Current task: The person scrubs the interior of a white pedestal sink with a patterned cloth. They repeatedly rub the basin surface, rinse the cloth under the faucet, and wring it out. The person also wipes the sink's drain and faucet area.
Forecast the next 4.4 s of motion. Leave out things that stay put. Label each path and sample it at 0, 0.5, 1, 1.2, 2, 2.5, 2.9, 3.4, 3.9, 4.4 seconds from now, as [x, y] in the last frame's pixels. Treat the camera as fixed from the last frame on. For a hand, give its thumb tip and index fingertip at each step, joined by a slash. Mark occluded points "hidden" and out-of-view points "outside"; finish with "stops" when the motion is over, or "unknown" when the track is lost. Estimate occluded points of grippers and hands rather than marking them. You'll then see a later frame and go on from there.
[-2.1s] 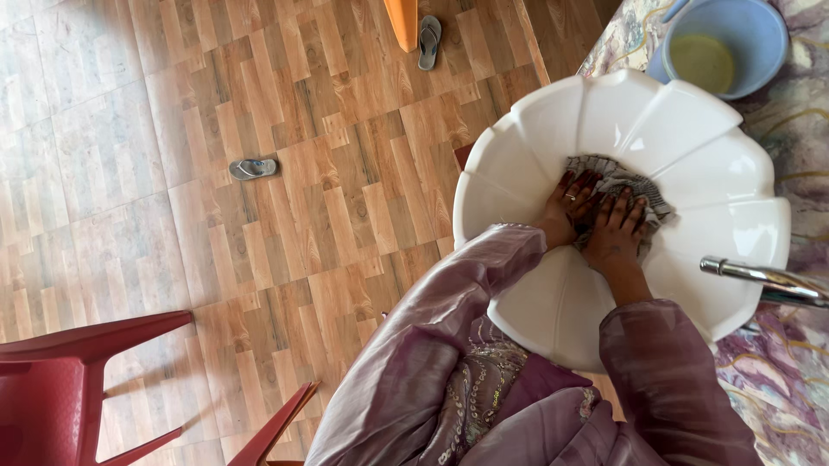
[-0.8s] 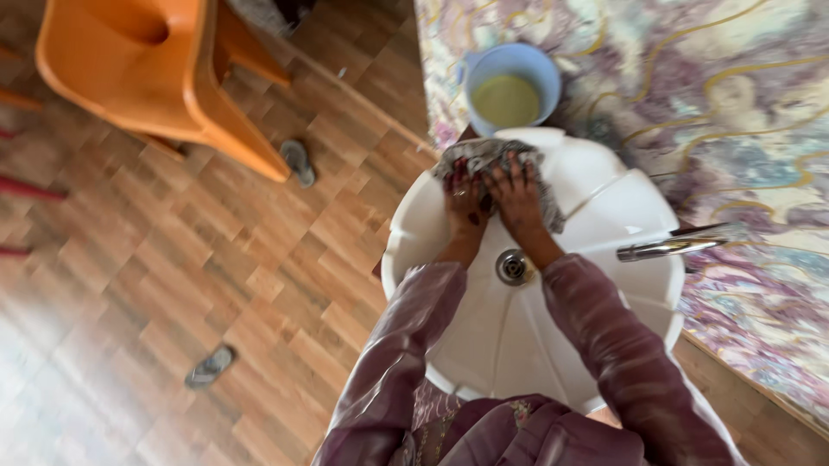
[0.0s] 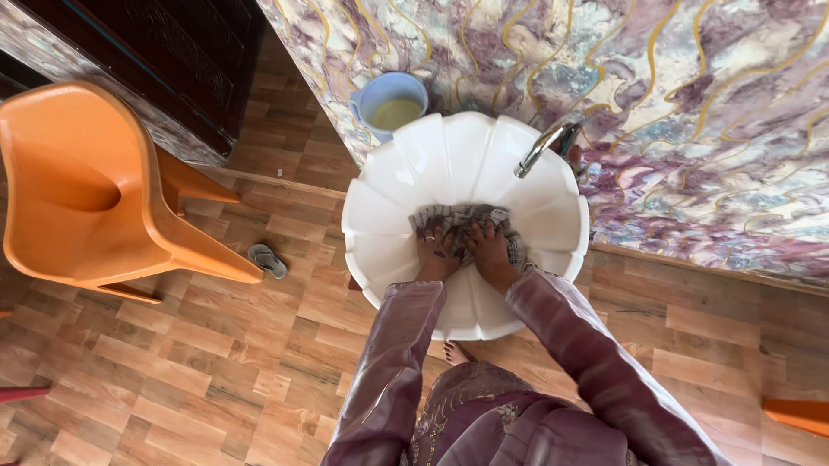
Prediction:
grey checked cloth: [469, 230] [489, 289] [493, 227] [494, 183] [487, 233] [473, 281] [498, 235] [557, 186] [544, 193] [460, 212]
left hand: [462, 251]/[451, 228] [477, 313]/[466, 285] [466, 248]/[474, 215] [481, 212]/[487, 179] [476, 254]/[470, 228] [436, 308]/[444, 289] [477, 261]/[483, 232] [528, 225]/[539, 198] [526, 231]/[531, 207] [439, 238]/[444, 218]
right hand: [475, 255]/[464, 231] [482, 311]/[477, 284] [483, 246]/[482, 229] [508, 212]/[499, 189] [478, 247]/[479, 224] [474, 304]/[465, 278] [495, 256]/[497, 230] [544, 201]/[556, 182] [529, 204]/[548, 184] [460, 238]/[463, 207]

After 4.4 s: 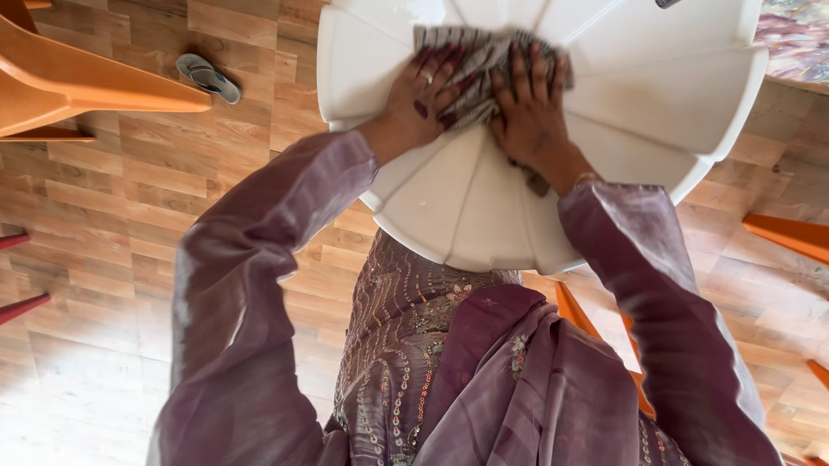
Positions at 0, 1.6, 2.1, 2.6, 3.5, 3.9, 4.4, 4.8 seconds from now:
grey checked cloth: [490, 71] [415, 94] [439, 176] [476, 165] outside outside [544, 105] [459, 82]
left hand: [457, 115]/[463, 77] [347, 99]/[373, 95] [373, 159]/[396, 149] [445, 205]/[437, 202] outside outside [504, 132]/[509, 118] [410, 100]/[425, 82]
right hand: [490, 119]/[496, 65] [426, 135]/[415, 92] [445, 205]/[429, 169] [470, 193]/[465, 161] outside outside [578, 118]/[549, 112] [512, 116]/[477, 78]

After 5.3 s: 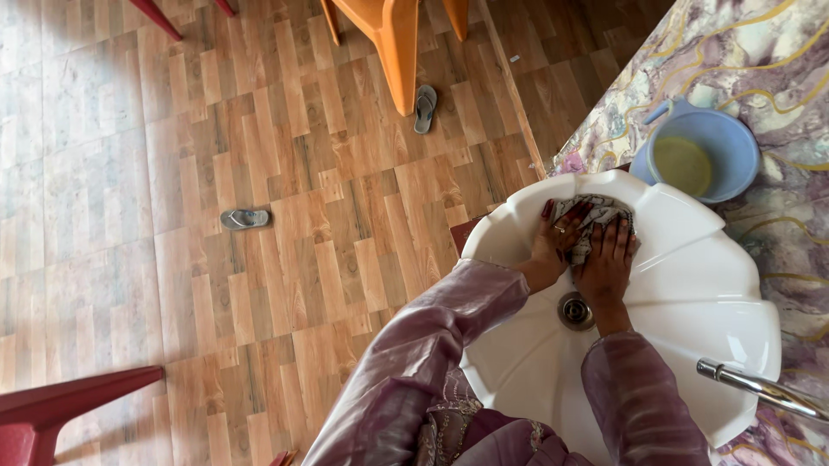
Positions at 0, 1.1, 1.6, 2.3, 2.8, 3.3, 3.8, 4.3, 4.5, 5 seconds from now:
grey checked cloth: [593, 229] [526, 319] [556, 246] [584, 244] [555, 305] [517, 297] [575, 233] [557, 258] [540, 289] [534, 339]
left hand: [570, 253]/[574, 228] [533, 343]/[540, 316] [554, 271]/[562, 247] [578, 268]/[584, 245] [552, 337]/[557, 306] [504, 319]/[510, 291] [564, 256]/[571, 231] [555, 287]/[554, 263] [531, 320]/[529, 299] [538, 370]/[534, 341]
right hand: [577, 251]/[601, 222] [532, 350]/[532, 319] [552, 277]/[561, 247] [574, 270]/[591, 239] [553, 335]/[559, 302] [512, 324]/[520, 293] [562, 260]/[575, 226] [546, 288]/[559, 252] [530, 321]/[543, 285] [538, 376]/[533, 349]

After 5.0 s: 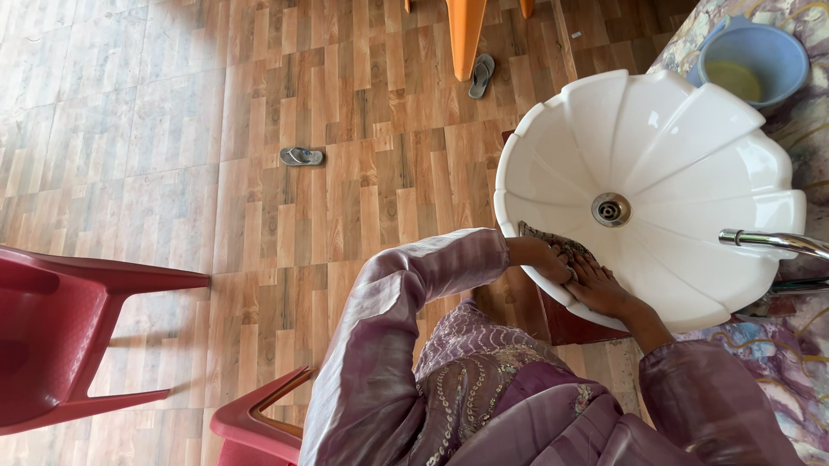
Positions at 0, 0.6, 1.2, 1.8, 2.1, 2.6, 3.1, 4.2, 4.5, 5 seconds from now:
grey checked cloth: [563, 254] [617, 225] [655, 171] [603, 254] [629, 237] [624, 228] [633, 241] [641, 237] [595, 287] [608, 250]
left hand: [567, 277]/[563, 259] [601, 213]/[615, 196] [626, 191]/[644, 170] [586, 249]/[602, 232] [638, 236]/[668, 217] [638, 225]/[670, 198] [622, 214]/[642, 200] [646, 219]/[663, 223] [633, 259]/[646, 268] [607, 234]/[613, 222]
right hand: [565, 287]/[561, 266] [621, 228]/[618, 205] [639, 190]/[652, 172] [604, 257]/[607, 232] [618, 254]/[636, 225] [655, 255]/[620, 241] [663, 250]/[626, 234] [628, 229]/[645, 223] [583, 285]/[588, 274] [598, 270]/[615, 251]

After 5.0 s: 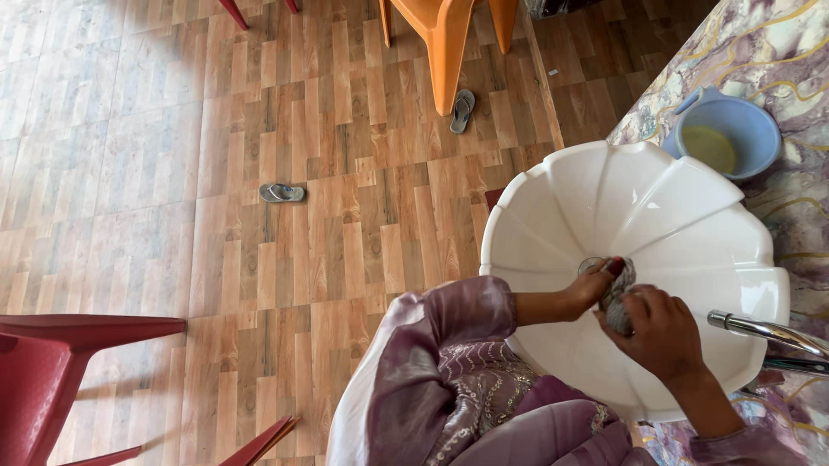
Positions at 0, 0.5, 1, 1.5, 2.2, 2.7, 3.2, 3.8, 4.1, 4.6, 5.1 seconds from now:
grey checked cloth: [614, 293] [635, 277] [643, 303] [644, 216] [585, 237] [621, 198] [609, 205] [586, 293] [572, 289] [623, 243] [635, 221]
left hand: [611, 272]/[617, 259] [636, 284]/[668, 260] [588, 305]/[587, 292] [557, 201]/[581, 193] [578, 241]/[587, 215] [618, 197]/[628, 179] [602, 214]/[611, 190] [577, 255]/[584, 234] [577, 251]/[585, 232] [615, 235]/[634, 219] [626, 229]/[641, 201]
right hand: [605, 318]/[624, 300] [630, 293]/[665, 255] [683, 316]/[692, 290] [680, 242]/[694, 209] [584, 242]/[605, 216] [619, 195]/[651, 176] [609, 211]/[629, 186] [579, 309]/[588, 286] [560, 293]/[573, 271] [599, 249]/[637, 228] [629, 240]/[650, 213]

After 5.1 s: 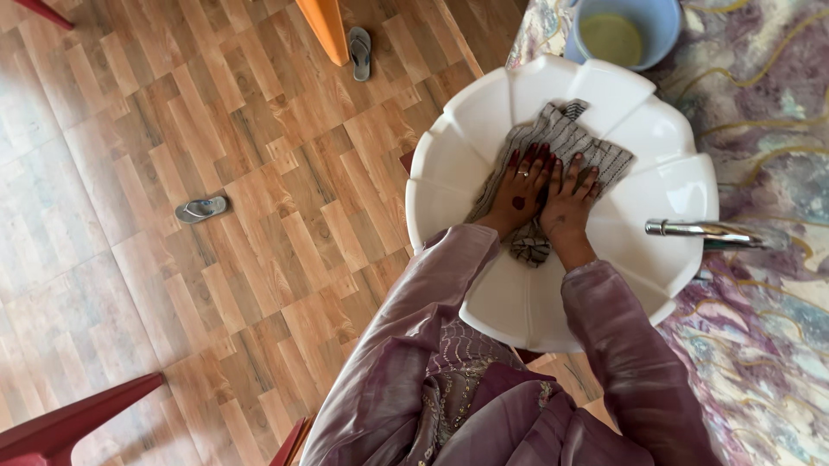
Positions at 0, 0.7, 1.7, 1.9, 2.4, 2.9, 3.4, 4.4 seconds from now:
grey checked cloth: [551, 177] [525, 236] [604, 171] [605, 180] [554, 215] [492, 221] [474, 177] [499, 236]
left hand: [544, 190]/[549, 157] [513, 256]/[519, 223] [610, 162]/[647, 143] [596, 175]/[631, 154] [537, 218]/[561, 196] [467, 239]/[490, 217] [458, 173]/[488, 162] [473, 245]/[502, 231]
right hand: [551, 196]/[563, 163] [519, 261]/[531, 219] [611, 169]/[651, 155] [596, 185]/[633, 168] [539, 224]/[565, 205] [461, 233]/[496, 218] [445, 183]/[481, 175] [469, 246]/[509, 239]

